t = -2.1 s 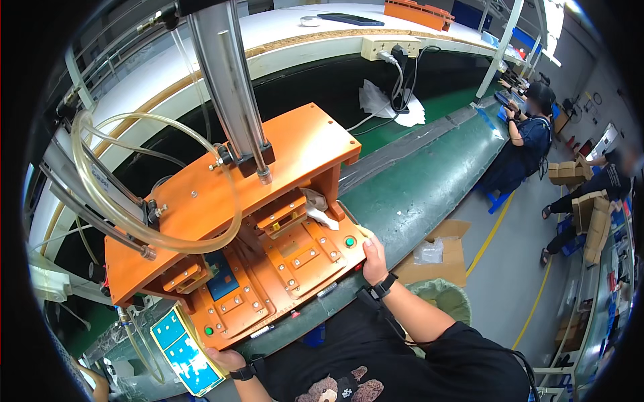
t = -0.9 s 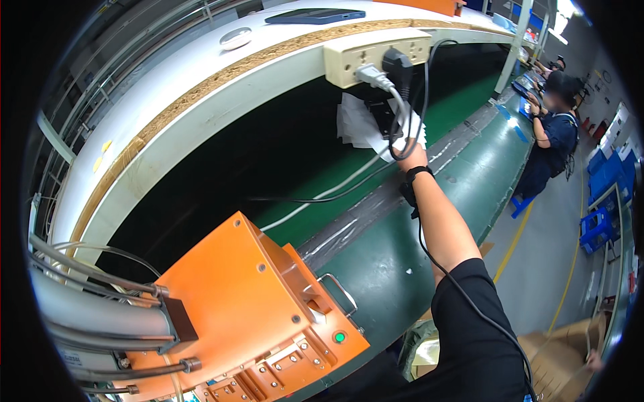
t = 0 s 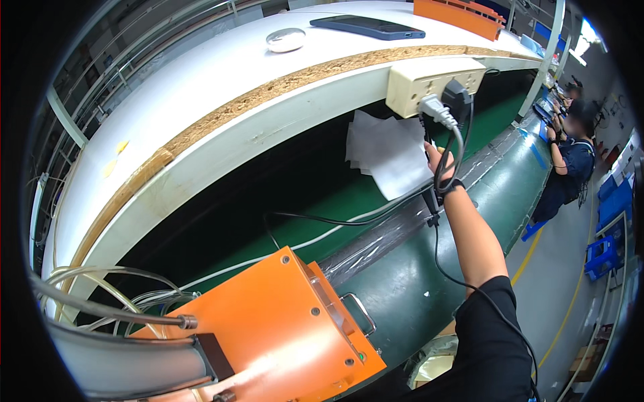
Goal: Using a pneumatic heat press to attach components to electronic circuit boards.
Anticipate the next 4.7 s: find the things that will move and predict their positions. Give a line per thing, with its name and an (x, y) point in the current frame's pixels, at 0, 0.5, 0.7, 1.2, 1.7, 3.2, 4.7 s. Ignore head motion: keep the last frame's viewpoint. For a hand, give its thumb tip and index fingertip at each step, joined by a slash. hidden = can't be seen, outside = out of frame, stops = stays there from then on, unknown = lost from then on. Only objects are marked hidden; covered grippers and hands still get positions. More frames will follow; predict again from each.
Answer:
black plastic phone frame: (427, 133) (503, 241) (491, 361) outside outside (231, 397) (232, 401)
stack of white foam sheets: (389, 153) (389, 153) (389, 153) (389, 153) (389, 153) hidden (284, 191)
left hand: (212, 392)/(208, 384) (213, 398)/(206, 387) outside outside outside outside/(226, 395) outside
right hand: (424, 144)/(427, 151) (489, 253)/(486, 245) (491, 354)/(489, 324) outside (348, 379)/(333, 382) (342, 217)/(344, 214) (323, 191)/(333, 196)

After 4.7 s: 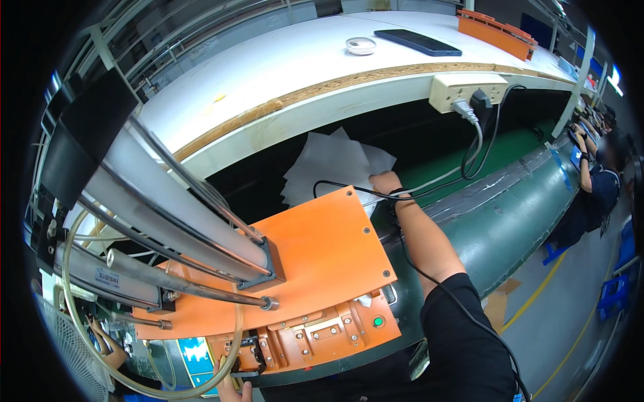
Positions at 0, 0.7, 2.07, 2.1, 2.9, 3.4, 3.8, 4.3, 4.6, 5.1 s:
black plastic phone frame: (248, 352) (248, 352) hidden hidden (245, 346) (225, 379) (217, 393) (198, 339) (186, 311) (195, 262)
stack of white foam sheets: (334, 171) (319, 162) (280, 203) (280, 204) (237, 195) stops
blue adhesive film with cutouts: hidden hidden hidden hidden hidden hidden (212, 384) (193, 329) (194, 298) (200, 249)
left hand: (249, 383)/(229, 360) (241, 378)/(221, 359) (247, 379)/(227, 364) (247, 379)/(227, 364) (257, 376)/(250, 362) outside/(204, 401) outside (205, 370)/(202, 361) (189, 325)/(188, 320) (187, 270)/(194, 265)
right hand: (367, 179)/(374, 185) (366, 138)/(361, 140) (312, 171)/(306, 167) (309, 176)/(303, 172) (387, 217)/(385, 220) (434, 274)/(432, 273) (439, 279)/(435, 276) (443, 279)/(438, 276) (445, 281)/(441, 278) (452, 281)/(447, 277)

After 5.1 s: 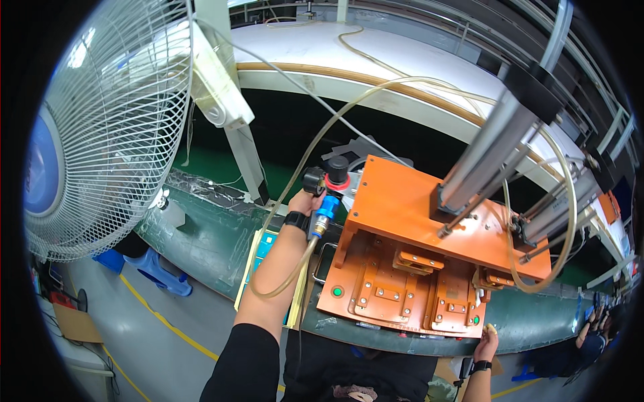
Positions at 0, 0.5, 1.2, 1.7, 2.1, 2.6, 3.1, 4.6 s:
black plastic phone frame: (327, 183) (357, 158) (338, 156) (338, 156) (338, 156) (338, 156) hidden hidden
blue adhesive film with cutouts: (345, 177) (366, 152) (343, 152) hidden hidden hidden hidden hidden
blue adhesive film with cutouts: (266, 308) (266, 308) (266, 308) (266, 308) (266, 308) (275, 312) (177, 290) (380, 259)
yellow sticker backing sheet: (263, 263) (263, 263) (263, 263) (263, 263) (263, 263) (279, 282) (279, 281) (286, 284)
left hand: (310, 183)/(319, 184) (338, 164)/(345, 164) (329, 170)/(327, 168) (267, 319)/(269, 308) (282, 335)/(282, 323) (288, 331)/(288, 323) (165, 283)/(171, 282) (377, 223)/(382, 210)
right hand: (491, 329)/(489, 325) (496, 328)/(491, 323) (493, 326)/(488, 320) (473, 351)/(466, 352) (299, 336)/(294, 335) (295, 329)/(292, 332) (295, 323)/(292, 325) (368, 344)/(356, 339)

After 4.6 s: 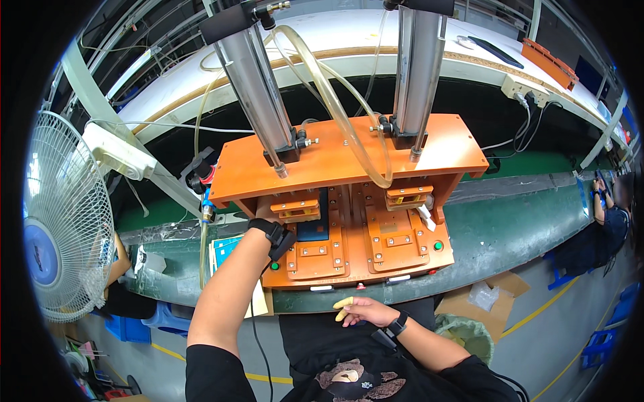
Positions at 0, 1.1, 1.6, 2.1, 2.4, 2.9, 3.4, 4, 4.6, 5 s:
black plastic phone frame: hidden hidden hidden (492, 230) (411, 292) (331, 266) (310, 249) stops
left hand: (297, 193)/(299, 180) (291, 204)/(290, 190) (275, 278)/(270, 256) (316, 307)/(315, 290) (362, 370)/(377, 332) (325, 313)/(333, 278) (300, 276)/(312, 237) (285, 294)/(272, 264) (262, 288)/(253, 278) (240, 276)/(241, 278)
right hand: (346, 309)/(335, 308) (466, 192)/(473, 183) (457, 168)/(474, 161) (504, 249)/(485, 247) (444, 352)/(397, 332) (366, 292)/(333, 287) (369, 308)/(351, 300) (365, 312)/(350, 303) (298, 328)/(288, 318) (263, 328)/(252, 310)

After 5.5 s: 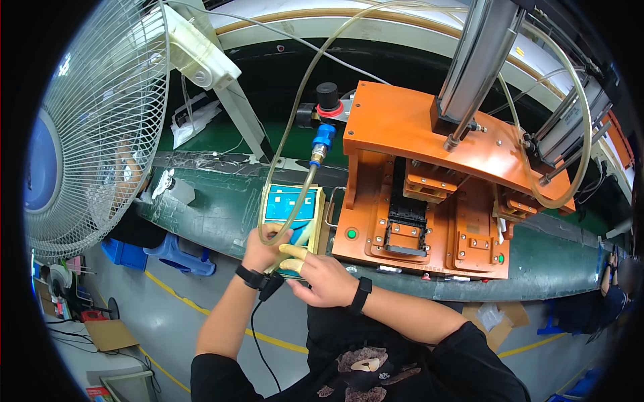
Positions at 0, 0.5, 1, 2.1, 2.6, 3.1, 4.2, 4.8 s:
black plastic phone frame: (406, 221) (406, 221) (411, 226) (522, 224) hidden hidden hidden hidden
blue adhesive film with cutouts: (295, 235) (256, 213) (269, 293) (392, 202) (392, 197) (392, 199) (414, 208) (414, 208)
left hand: (289, 233)/(287, 234) (236, 208)/(240, 206) (239, 294)/(239, 277) (379, 171)/(382, 150) (386, 171)/(389, 150) (391, 182)/(393, 160) (377, 227)/(388, 203) (323, 233)/(320, 219)
right hand: (293, 283)/(290, 268) (296, 289)/(306, 276) (408, 263)/(415, 245) (531, 251)/(526, 246) (513, 216)/(509, 217) (513, 216)/(510, 219) (512, 219)/(509, 220) (515, 228)/(515, 217)

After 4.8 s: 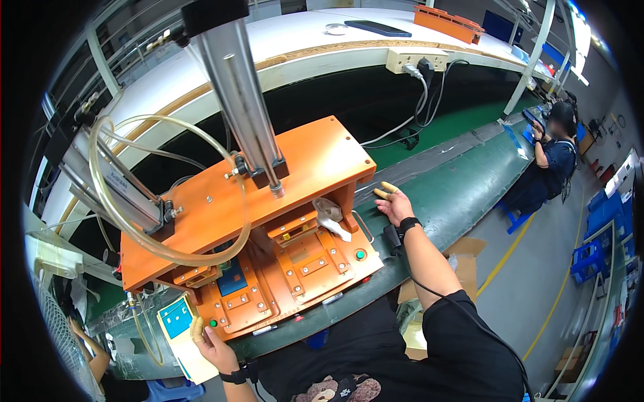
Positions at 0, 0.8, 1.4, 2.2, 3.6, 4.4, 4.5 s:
black plastic phone frame: hidden hidden hidden (423, 185) (252, 303) (242, 297) (243, 297)
left hand: (206, 328)/(199, 319) (206, 331)/(198, 321) (203, 337)/(198, 325) (212, 331)/(209, 323) (261, 331)/(241, 303) (244, 322)/(234, 290) (246, 324)/(234, 289)
right hand: (388, 193)/(383, 184) (389, 195)/(388, 181) (378, 187)/(370, 175) (417, 172)/(419, 171) (308, 341)/(280, 333) (316, 341)/(296, 333) (314, 342)/(294, 335)

